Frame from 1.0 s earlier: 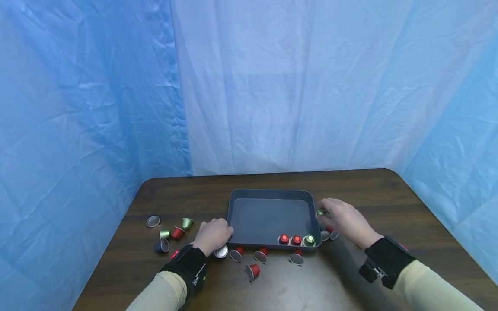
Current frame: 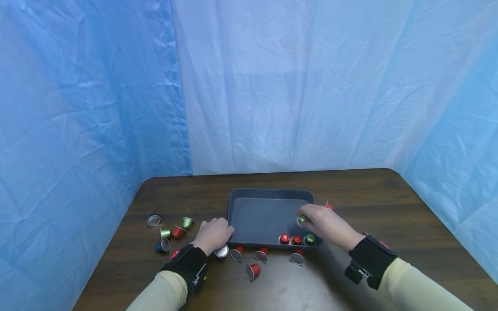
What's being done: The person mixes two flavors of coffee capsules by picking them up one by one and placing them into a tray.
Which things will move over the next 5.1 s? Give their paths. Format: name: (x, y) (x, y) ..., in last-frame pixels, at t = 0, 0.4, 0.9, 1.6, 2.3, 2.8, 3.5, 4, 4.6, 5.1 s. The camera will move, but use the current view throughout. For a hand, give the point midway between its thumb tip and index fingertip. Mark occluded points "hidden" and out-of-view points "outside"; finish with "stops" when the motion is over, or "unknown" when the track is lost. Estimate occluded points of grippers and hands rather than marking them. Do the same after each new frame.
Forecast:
green coffee capsule: (301, 219) (295, 223) (287, 226) (276, 233) (273, 238) stops
right hand: (295, 223) (289, 225) (282, 227) (273, 234) (269, 238) (268, 240) (269, 235) (280, 222) (289, 218) (297, 214)

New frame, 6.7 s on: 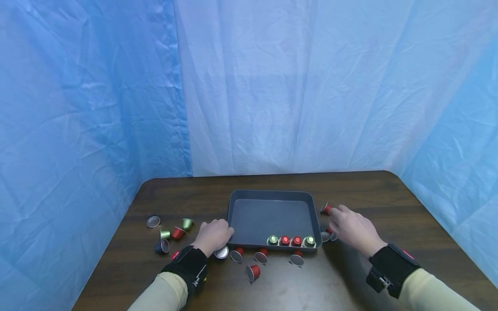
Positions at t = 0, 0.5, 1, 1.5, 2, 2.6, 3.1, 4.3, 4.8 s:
red coffee capsule: (331, 233) (332, 232) (332, 231) (331, 225) (326, 218) (318, 215) (312, 216) (292, 221) (285, 225)
right hand: (327, 221) (325, 227) (326, 232) (324, 226) (319, 220) (309, 218) (304, 219) (286, 225) (278, 228)

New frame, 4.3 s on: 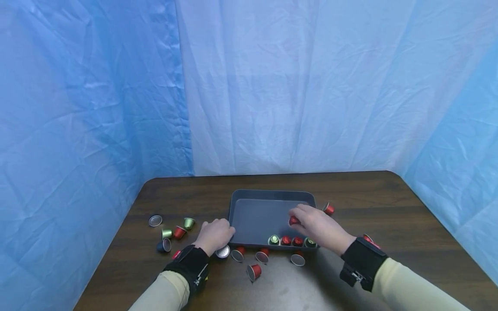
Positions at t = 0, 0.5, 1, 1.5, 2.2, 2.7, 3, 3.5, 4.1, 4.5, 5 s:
red coffee capsule: (293, 221) (286, 225) (276, 227) (269, 230) (263, 236) stops
right hand: (287, 225) (279, 228) (270, 230) (264, 231) (258, 238) (257, 240) (257, 240) (256, 240) (258, 237) (262, 234) (271, 229)

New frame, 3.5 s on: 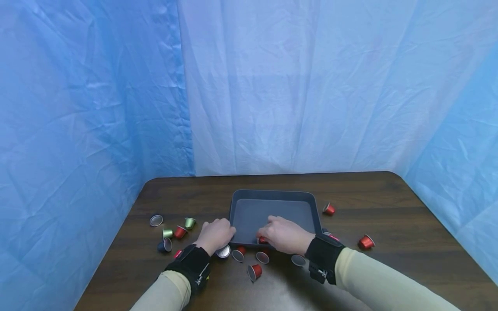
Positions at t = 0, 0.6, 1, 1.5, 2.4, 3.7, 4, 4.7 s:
right hand: (257, 240) (258, 237) (262, 234) (271, 229) (301, 206) (323, 210) (324, 213) (325, 216)

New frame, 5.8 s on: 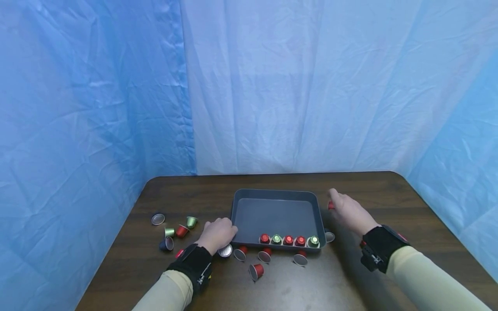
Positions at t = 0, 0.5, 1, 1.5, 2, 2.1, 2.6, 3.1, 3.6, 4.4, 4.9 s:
red coffee capsule: (331, 206) (329, 205) (327, 204) (316, 205) (305, 209) (303, 210) (289, 214) (279, 215) (270, 219) (256, 229) (252, 233)
right hand: (326, 205) (325, 208) (320, 208) (310, 209) (299, 214) (297, 215) (285, 219) (275, 220) (266, 224) (252, 234) (249, 237)

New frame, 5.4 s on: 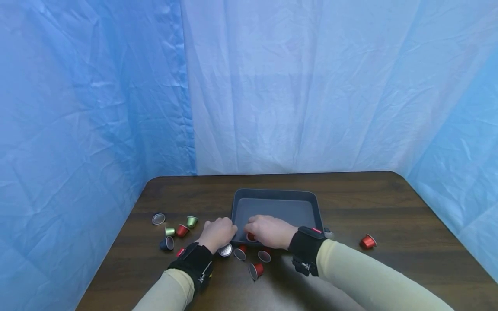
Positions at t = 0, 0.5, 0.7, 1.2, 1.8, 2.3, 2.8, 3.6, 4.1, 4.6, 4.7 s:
right hand: (247, 239) (247, 241) (247, 241) (246, 239) (252, 237) (262, 240) (284, 236) (329, 230) (349, 237) (354, 247) (354, 245)

